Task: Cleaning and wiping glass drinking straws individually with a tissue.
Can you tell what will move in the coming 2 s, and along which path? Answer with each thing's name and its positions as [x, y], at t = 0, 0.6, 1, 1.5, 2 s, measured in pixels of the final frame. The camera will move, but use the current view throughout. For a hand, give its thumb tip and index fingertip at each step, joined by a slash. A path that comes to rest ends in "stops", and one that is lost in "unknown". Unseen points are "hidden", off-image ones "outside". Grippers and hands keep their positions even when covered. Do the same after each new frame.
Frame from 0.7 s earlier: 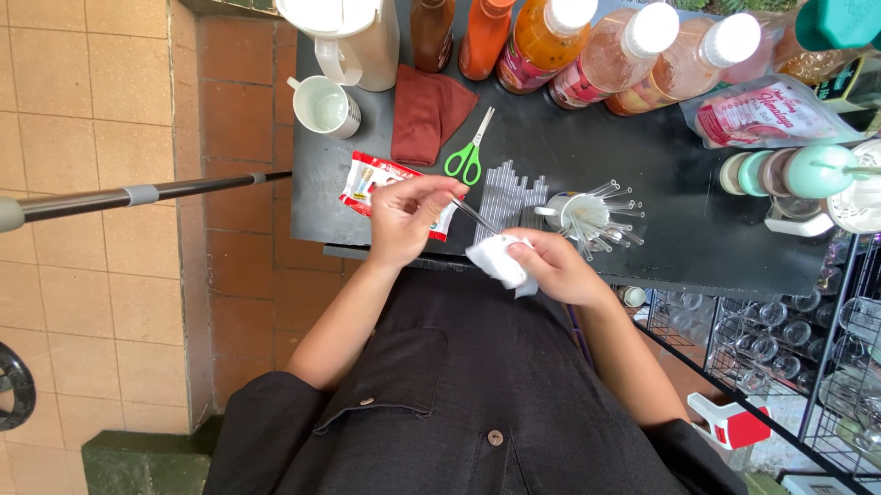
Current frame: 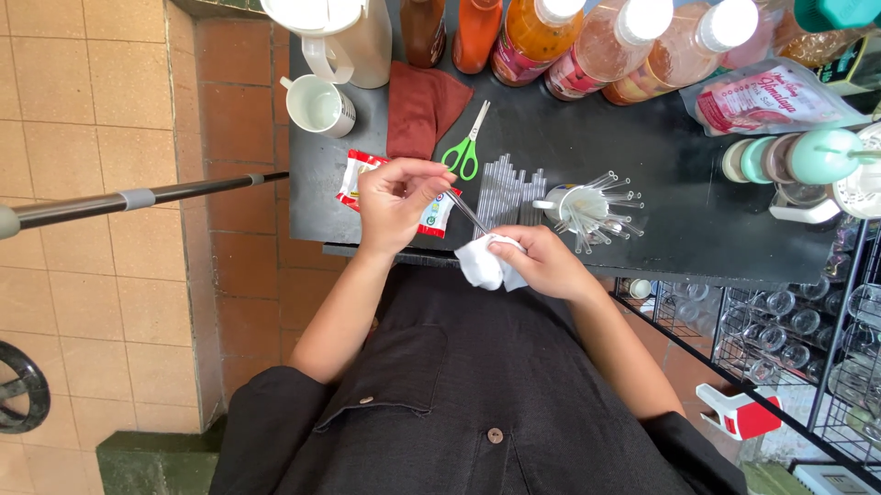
clear glass straw: [468, 212] [466, 212] [477, 223] [445, 212] [428, 210]
white tissue: [485, 263] [491, 268] [479, 256] [455, 252] [439, 246]
left hand: [444, 179]/[441, 168] [437, 175]/[434, 165] [462, 203]/[460, 193] [420, 184]/[415, 172] [407, 192]/[403, 183]
right hand: [491, 248]/[480, 249] [495, 242]/[483, 256] [489, 245]/[472, 237] [464, 240]/[451, 239] [445, 228]/[438, 231]

